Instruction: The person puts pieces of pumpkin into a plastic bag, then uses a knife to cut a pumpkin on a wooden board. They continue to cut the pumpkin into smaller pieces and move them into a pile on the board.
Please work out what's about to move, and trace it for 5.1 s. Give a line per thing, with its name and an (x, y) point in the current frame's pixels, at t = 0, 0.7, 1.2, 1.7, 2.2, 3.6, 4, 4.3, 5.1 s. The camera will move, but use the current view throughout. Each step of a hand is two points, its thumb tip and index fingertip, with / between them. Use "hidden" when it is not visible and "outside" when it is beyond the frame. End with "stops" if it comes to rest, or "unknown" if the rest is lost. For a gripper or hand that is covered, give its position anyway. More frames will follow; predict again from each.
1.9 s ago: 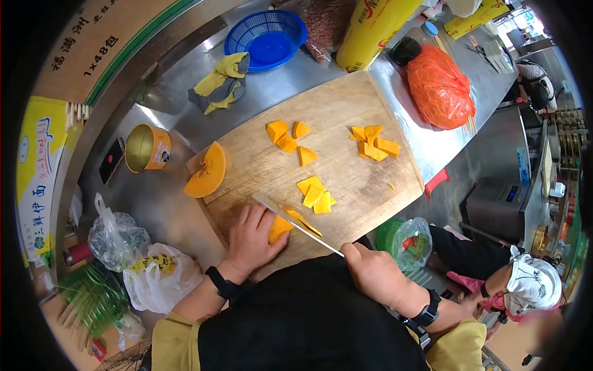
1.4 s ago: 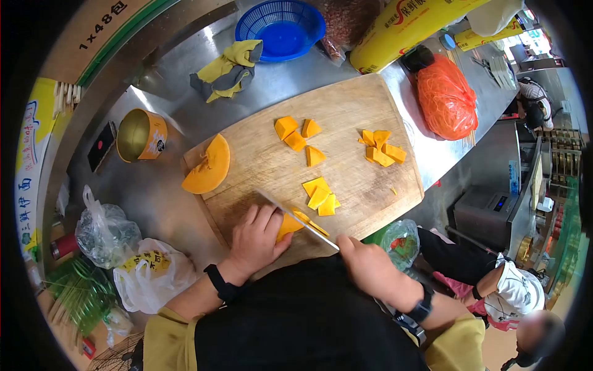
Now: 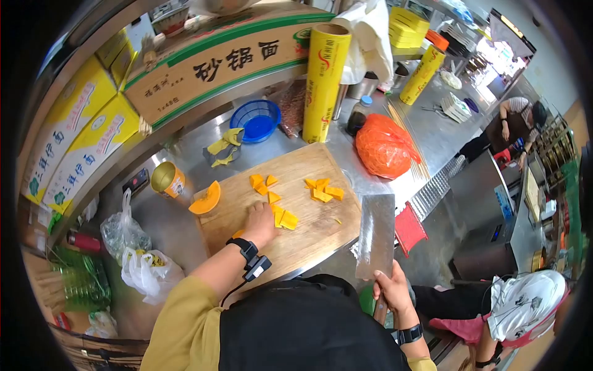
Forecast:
steel cleaver: (376, 238) (334, 241) (307, 226) (310, 224) (303, 223) (252, 218) (247, 220) (248, 220) (256, 193)
bunch of flat pumpkin slices: (284, 218) (330, 212) stops
left hand: (279, 232)/(268, 210) (264, 226)/(263, 216) (242, 253)/(230, 234) (241, 236)/(243, 236) (248, 237)/(240, 225) (242, 233)/(237, 226) (242, 236)/(237, 229) (241, 236)/(236, 229) (229, 235)/(223, 224)
right hand: (376, 271)/(378, 262) (364, 263)/(363, 256) (337, 251)/(339, 245) (336, 254)/(339, 247) (330, 252)/(333, 247) (276, 241)/(279, 237) (269, 243)/(270, 241) (269, 242)/(268, 240) (278, 222)/(277, 211)

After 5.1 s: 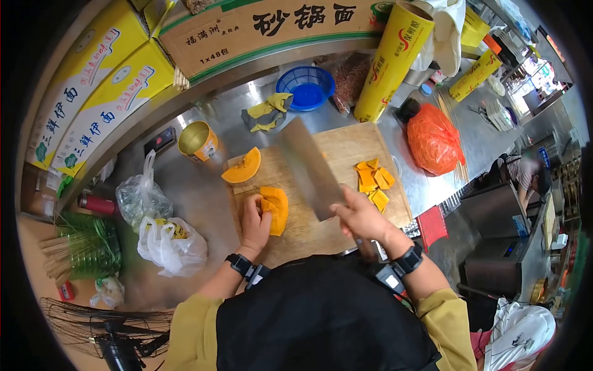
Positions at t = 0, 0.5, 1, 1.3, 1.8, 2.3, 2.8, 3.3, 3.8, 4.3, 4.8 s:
steel cleaver: (310, 171) (347, 196) (317, 202) (315, 201) (306, 197) (308, 198) (299, 197) (299, 182) (359, 222) (363, 237) (352, 218)
peeled pumpkin wedge: (275, 211) (287, 211) (292, 208) (292, 208) (290, 208) (287, 210) (286, 211) (288, 204) (288, 204) (288, 204) (295, 200)
rough pumpkin core chunk: hidden hidden hidden hidden hidden hidden hidden (253, 200) (268, 194) (364, 169) (379, 157)
left hand: (267, 211)/(261, 198) (280, 216)/(289, 200) (294, 215)/(289, 202) (294, 214)/(287, 202) (291, 215)/(286, 202) (287, 215)/(283, 203) (287, 217)/(282, 205) (258, 205)/(252, 200) (274, 201)/(272, 195) (357, 186)/(357, 171) (288, 225)/(284, 204)
right hand: (332, 207)/(330, 194) (363, 234)/(363, 219) (336, 238)/(339, 231) (336, 238)/(342, 231) (327, 231)/(329, 225) (329, 228)/(329, 223) (317, 229)/(317, 224) (320, 216)/(319, 204) (379, 258)/(378, 250) (377, 273)/(379, 266) (371, 253)/(374, 247)

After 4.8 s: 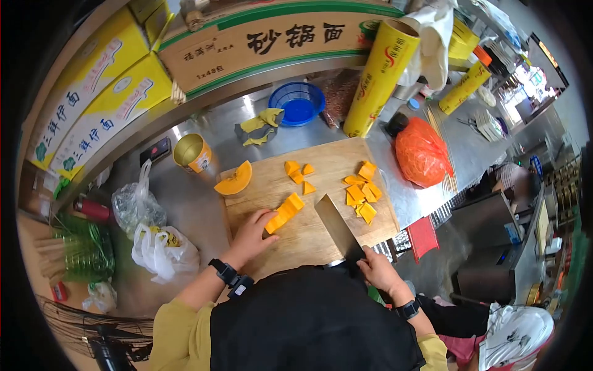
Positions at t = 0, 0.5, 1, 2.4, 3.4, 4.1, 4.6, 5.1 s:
steel cleaver: (339, 229) (338, 229) (337, 229) (306, 227) (372, 228) (335, 224) (333, 227) (329, 221)
peeled pumpkin wedge: (284, 212) (289, 224) (284, 224) (282, 228) hidden (270, 222) stops
triangular pumpkin chunk: hidden hidden hidden hidden (310, 207) (315, 218) (315, 218) (311, 214)
left hand: (277, 235)/(274, 216) (275, 224)/(267, 219) (277, 243)/(275, 228) (282, 247)/(278, 233) (306, 213)/(311, 198) (314, 227)/(310, 211) stops
right hand: (358, 263)/(361, 257) (356, 264)/(359, 258) (354, 266)/(359, 258) (343, 260)/(340, 251) (375, 266)/(375, 255) (355, 261)/(361, 253) (356, 259)/(361, 253) (350, 253)/(351, 246)

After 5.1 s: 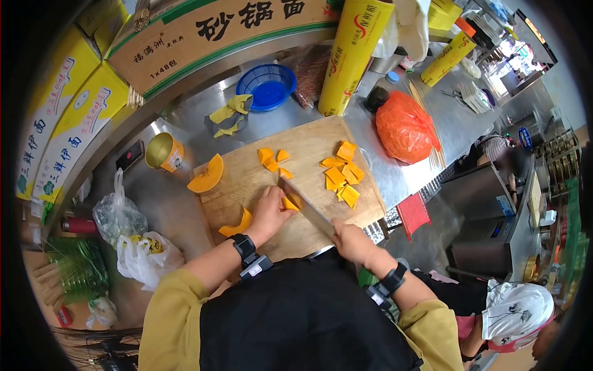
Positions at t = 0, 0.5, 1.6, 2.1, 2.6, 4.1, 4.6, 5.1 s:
steel cleaver: (309, 209) (367, 195) (310, 209) (306, 212) (301, 213) (303, 218) stops
peeled pumpkin wedge: (239, 225) (239, 225) (239, 225) (239, 225) (242, 217) (218, 251) (217, 250) (225, 255)
triangular pumpkin chunk: (290, 203) (297, 198) (255, 178) (268, 175) (271, 171) stops
left hand: (292, 214)/(283, 201) (292, 213)/(302, 201) (245, 212)/(240, 197) (266, 182)/(270, 173) (245, 211)/(247, 191) (240, 244)/(234, 229) (238, 244)/(229, 230) (235, 244)/(231, 235)
right hand: (334, 241)/(334, 234) (376, 237)/(373, 220) (334, 244)/(338, 234) (331, 247)/(335, 241) (329, 246)/(333, 241) (328, 253)/(333, 249) stops

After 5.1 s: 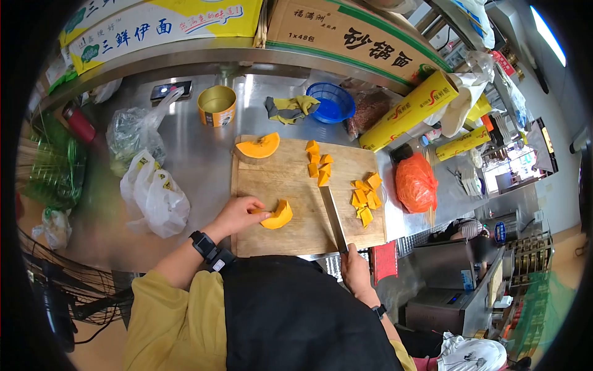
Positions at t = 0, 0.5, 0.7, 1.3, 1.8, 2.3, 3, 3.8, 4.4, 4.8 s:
steel cleaver: (334, 219) (333, 220) (332, 219) (311, 219) (313, 218) (313, 216) (314, 210) (323, 226) (335, 216) (323, 227)
peeled pumpkin wedge: (277, 217) (272, 215) (275, 214) (274, 204) (276, 202) (277, 202) (280, 215) (288, 216) stops
small pumpkin end piece: hidden hidden hidden hidden hidden hidden hidden hidden (270, 185) (270, 170)
left hand: (266, 217)/(262, 208) (263, 225)/(263, 211) (261, 224)/(266, 206) (266, 210)/(264, 186) (270, 205)/(270, 180) (270, 205)/(270, 180) (274, 222)/(269, 204) (283, 216)/(282, 196) (270, 176)/(279, 175) (277, 228)/(282, 214)
right hand: (343, 255)/(348, 253) (342, 255)/(348, 253) (341, 256)/(348, 251) (335, 255)/(341, 246) (342, 247)/(346, 240) (343, 246)/(346, 239) (332, 247)/(337, 238) (340, 264)/(344, 253) (342, 256)/(344, 244) (338, 263)/(342, 257)

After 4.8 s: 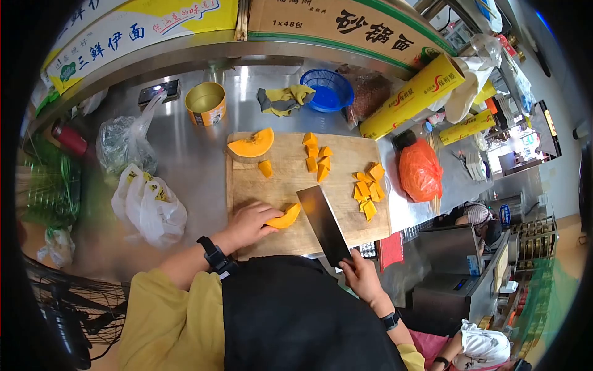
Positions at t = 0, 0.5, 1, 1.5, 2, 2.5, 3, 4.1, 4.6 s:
steel cleaver: (324, 225) (317, 228) (317, 230) (301, 218) (321, 243) (339, 231) (330, 232) (332, 223) (335, 222)
peeled pumpkin wedge: (285, 219) (281, 209) (282, 208) (277, 213) (278, 216) (278, 218) (273, 218) (281, 216) (281, 216)
squarish pumpkin chunk: hidden hidden hidden hidden (305, 220) (303, 167) (303, 162) (303, 159) (307, 177)
left hand: (276, 230)/(280, 215) (266, 213)/(275, 201) (267, 211)/(277, 200) (265, 221)/(271, 208) (299, 217)/(309, 206) (298, 167)/(304, 161) (265, 216)/(272, 200) (296, 162)/(297, 156) (303, 177)/(302, 172)
right hand: (340, 263)/(345, 256) (345, 264)/(349, 257) (344, 263)/(347, 257) (332, 252)/(330, 244) (360, 260)/(356, 248) (371, 264)/(369, 257) (352, 264)/(354, 258) (345, 260)/(351, 257) (346, 259)/(352, 256)

